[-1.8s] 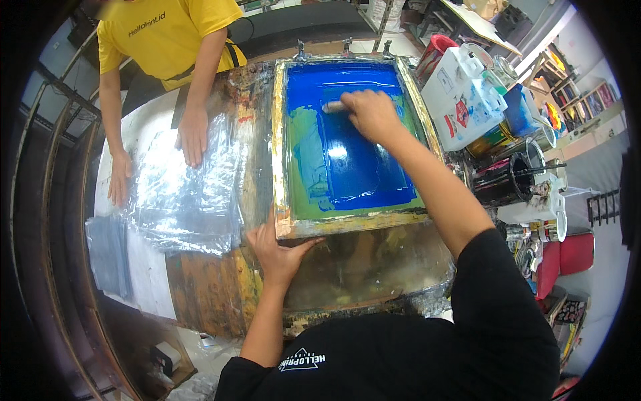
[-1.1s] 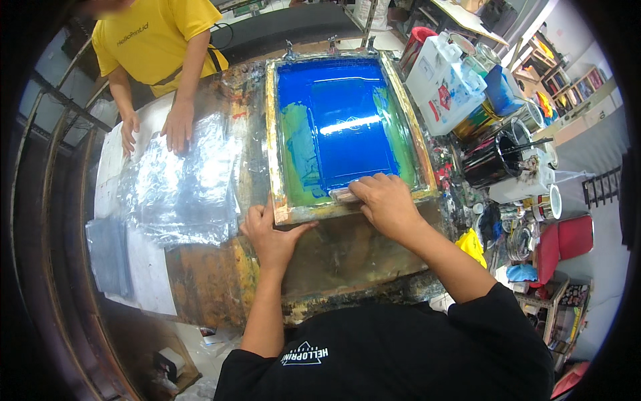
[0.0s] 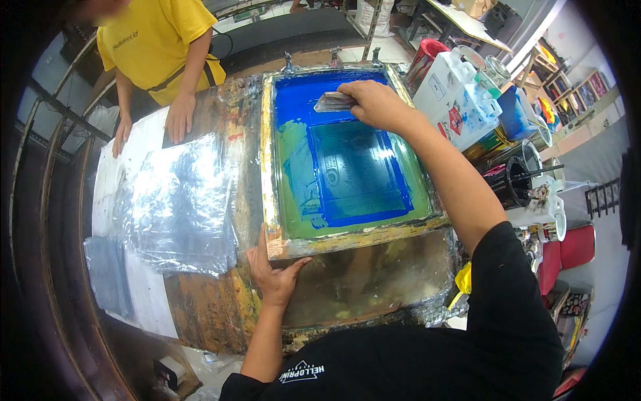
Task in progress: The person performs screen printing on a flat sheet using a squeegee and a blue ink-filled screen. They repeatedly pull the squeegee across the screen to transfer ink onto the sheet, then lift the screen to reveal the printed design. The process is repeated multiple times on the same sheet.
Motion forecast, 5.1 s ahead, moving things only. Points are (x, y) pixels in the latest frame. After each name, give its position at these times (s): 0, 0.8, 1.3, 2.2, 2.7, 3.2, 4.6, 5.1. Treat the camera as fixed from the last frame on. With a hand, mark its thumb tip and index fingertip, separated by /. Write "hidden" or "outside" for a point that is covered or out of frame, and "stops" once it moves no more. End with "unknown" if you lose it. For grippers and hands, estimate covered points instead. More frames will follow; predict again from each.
squeegee: (343, 101) (355, 185) (371, 84) (365, 22) (371, 27) (369, 27) (363, 121) (361, 223)
wooden printing screen with blue ink: (346, 155) (348, 153) (367, 118) (351, 71) (317, 78) (321, 74) (367, 134) (346, 157)
clear plastic bag: hidden hidden (371, 209) (254, 187) (208, 172) (208, 172) hidden hidden
clear plastic bag: hidden hidden hidden hidden hidden (176, 230) (397, 248) (397, 248)
left hand: (313, 260)/(263, 226) (306, 250)/(262, 222) (278, 190)/(241, 167) (177, 167)/(163, 144) (188, 235)/(165, 213) (198, 232)/(192, 214) (271, 203)/(244, 166) (312, 253)/(278, 229)
right hand: (355, 107)/(341, 92) (357, 194)/(356, 180) (320, 96)/(375, 79) (308, 29)/(373, 33) (330, 30)/(375, 18) (332, 30)/(373, 19) (337, 139)/(358, 99) (369, 230)/(361, 221)

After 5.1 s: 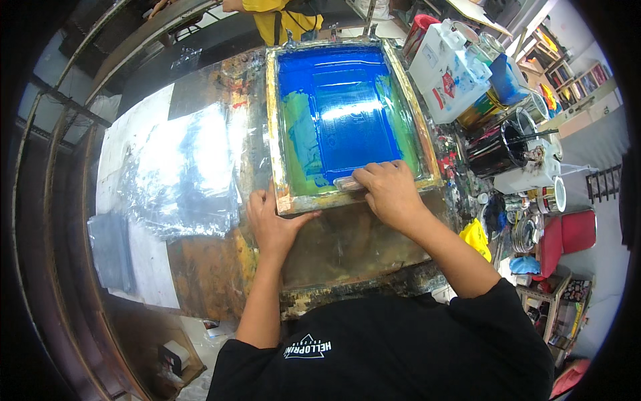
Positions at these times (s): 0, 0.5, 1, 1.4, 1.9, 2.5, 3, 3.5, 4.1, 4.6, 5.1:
squeegee: (362, 181) (341, 105) (334, 70) (355, 144) (356, 41) hidden hidden hidden (367, 7) (367, 16) (366, 23)
wooden printing screen with blue ink: (346, 120) (339, 122) (341, 119) (345, 114) (362, 75) (344, 38) hidden hidden (332, 51) (313, 54) (305, 43)
clear plastic bag: (392, 159) (392, 159) (392, 159) (392, 159) (392, 159) (341, 163) (223, 319) (205, 354) outside (123, 237) (261, 9)
left hand: (314, 214)/(280, 191) (314, 221)/(278, 191) (311, 216)/(264, 184) (306, 207)/(263, 180) (296, 151)/(252, 134) (249, 188)/(246, 179) (190, 277)/(194, 271) (188, 272)/(192, 267) (168, 268)/(172, 260) (113, 185)/(119, 181) (194, 188)/(186, 167)
right hand: (370, 188)/(361, 179) (345, 110)/(338, 102) (338, 78)/(331, 66) (355, 153)/(353, 136) (328, 56)/(359, 37) outside/(361, 11) unknown

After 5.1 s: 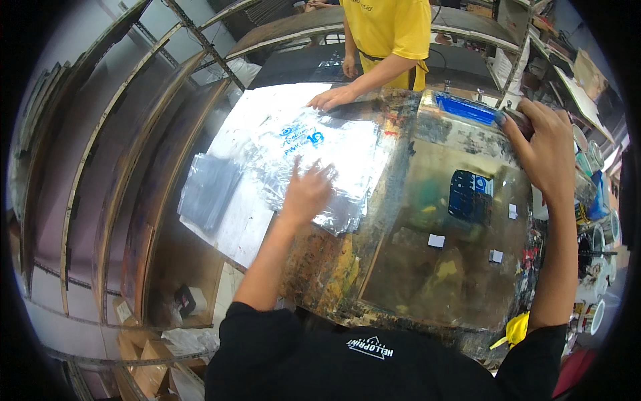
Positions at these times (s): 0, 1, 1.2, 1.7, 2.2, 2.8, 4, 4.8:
squeegee: (520, 122) (511, 101) (509, 95) (521, 106) (517, 106) (519, 91) (463, 240) (469, 157)
wooden printing screen with blue ink: (476, 118) (515, 141) (508, 131) (513, 137) (509, 137) (524, 129) (470, 185) (465, 185)
clear plastic bag: (320, 185) (482, 196) (480, 195) (477, 196) (488, 196) (497, 203) hidden hidden
left hand: (322, 182)/(323, 161) (456, 261)/(463, 216) (459, 266)/(466, 223) (422, 180)/(416, 170) (389, 196)/(381, 199) (480, 280)/(478, 232) (414, 253)/(395, 210) (410, 256)/(395, 225)
right hand: (506, 115)/(525, 116) (493, 100)/(497, 90) (499, 94)/(501, 92) (500, 94)/(509, 32) (499, 98)/(512, 64) (499, 80)/(527, 111) (468, 251)/(465, 237) (469, 162)/(466, 151)

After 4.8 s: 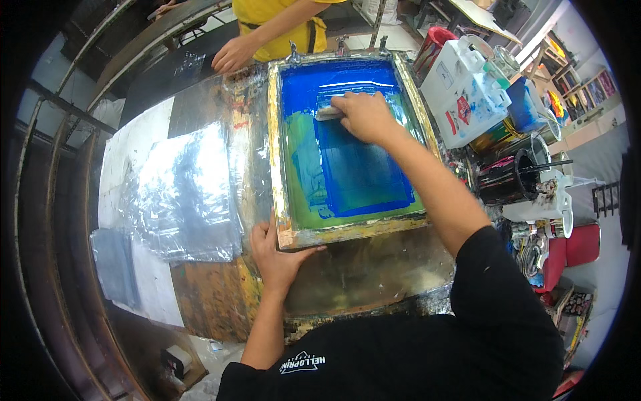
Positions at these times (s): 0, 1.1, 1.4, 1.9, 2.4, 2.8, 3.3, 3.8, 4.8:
squeegee: (343, 111) (350, 142) (368, 196) (362, 26) (370, 20) (372, 32) (371, 41) (371, 37) (364, 32)
wooden printing screen with blue ink: (349, 145) (353, 140) (360, 142) (372, 76) (317, 76) (316, 82) (324, 84) (324, 81) (315, 77)
clear plastic bag: hidden hidden hidden (386, 175) (226, 201) (126, 242) (126, 242) (126, 242) hidden
clear plastic bag: hidden hidden hidden hidden hidden (174, 238) (167, 244) (166, 230) (52, 209)
left hand: (317, 248)/(285, 223) (316, 242)/(267, 209) (306, 225)/(266, 196) (323, 212)/(301, 201) (190, 173)/(187, 168) (225, 221)/(205, 199) (218, 212)/(212, 202) (205, 192)/(207, 185) (48, 180)/(62, 178)
right hand: (345, 117)/(337, 105) (354, 153)/(348, 137) (355, 209)/(370, 184) (313, 39)/(372, 33) (320, 20)/(373, 14) (336, 30)/(389, 28) (339, 41)/(390, 40) (332, 42)/(380, 33) (335, 33)/(385, 35)

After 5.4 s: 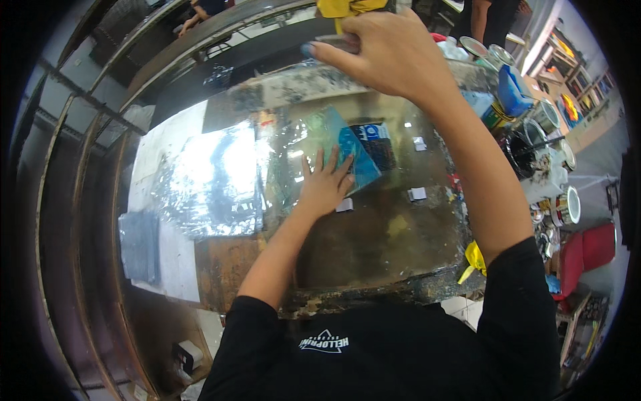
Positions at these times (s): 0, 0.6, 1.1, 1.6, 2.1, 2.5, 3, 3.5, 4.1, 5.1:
squeegee: (351, 44) (347, 33) (351, 37) (344, 33) (345, 27) (347, 52) (373, 190) (363, 158) (352, 90) (367, 88)
wooden printing screen with blue ink: (351, 80) (346, 69) (339, 75) (351, 69) (362, 63) (359, 87) (362, 137) (359, 139) (359, 141) (361, 102)
clear plastic bag: (335, 152) (362, 134) (274, 169) (359, 142) (367, 152) (376, 157) stops
clear plastic bag: hidden (278, 149) (203, 181) (218, 179) stops
left hand: (353, 177)/(351, 155) (305, 148)/(283, 133) (219, 182)/(196, 165) (401, 168)/(397, 144) (420, 181)/(409, 155) (308, 146)/(302, 139) (332, 223)/(296, 191) (332, 230)/(300, 198) (330, 228)/(288, 196) (296, 155)/(268, 139)
right hand: (315, 49)/(359, 45) (315, 35)/(367, 41) (316, 44)/(349, 30) (314, 34)/(337, 30) (313, 29)/(373, 47) (318, 65)/(355, 54) (383, 198)/(374, 186) (367, 165)/(360, 152) (356, 94)/(346, 82) (332, 103)/(366, 78)

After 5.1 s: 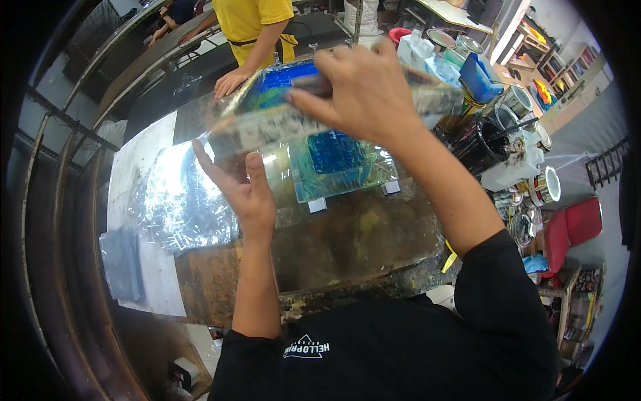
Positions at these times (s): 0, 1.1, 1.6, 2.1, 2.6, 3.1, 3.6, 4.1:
squeegee: (330, 85) (316, 28) (318, 34) (311, 39) (304, 25) (311, 34) (309, 23) (310, 40)
wooden printing screen with blue ink: (325, 100) (298, 65) (293, 72) (315, 73) (307, 60) (318, 66) (327, 55) (317, 73)
clear plastic bag: (185, 195) (185, 195) (199, 198) (314, 147) (322, 143) (317, 143) (339, 146) (341, 149)
left hand: (265, 158)/(237, 145) (158, 181)/(142, 182) (239, 204)/(232, 186) (367, 204)/(346, 167) (293, 161)/(284, 153) (250, 168)/(238, 164) (386, 225)/(365, 176) (313, 165)/(288, 147)
right hand: (296, 103)/(330, 75) (284, 41)/(317, 22) (286, 40)/(322, 23) (280, 42)/(324, 34) (279, 32)/(293, 10) (278, 39)/(281, 1) (274, 29)/(331, 34) (282, 55)/(328, 47)

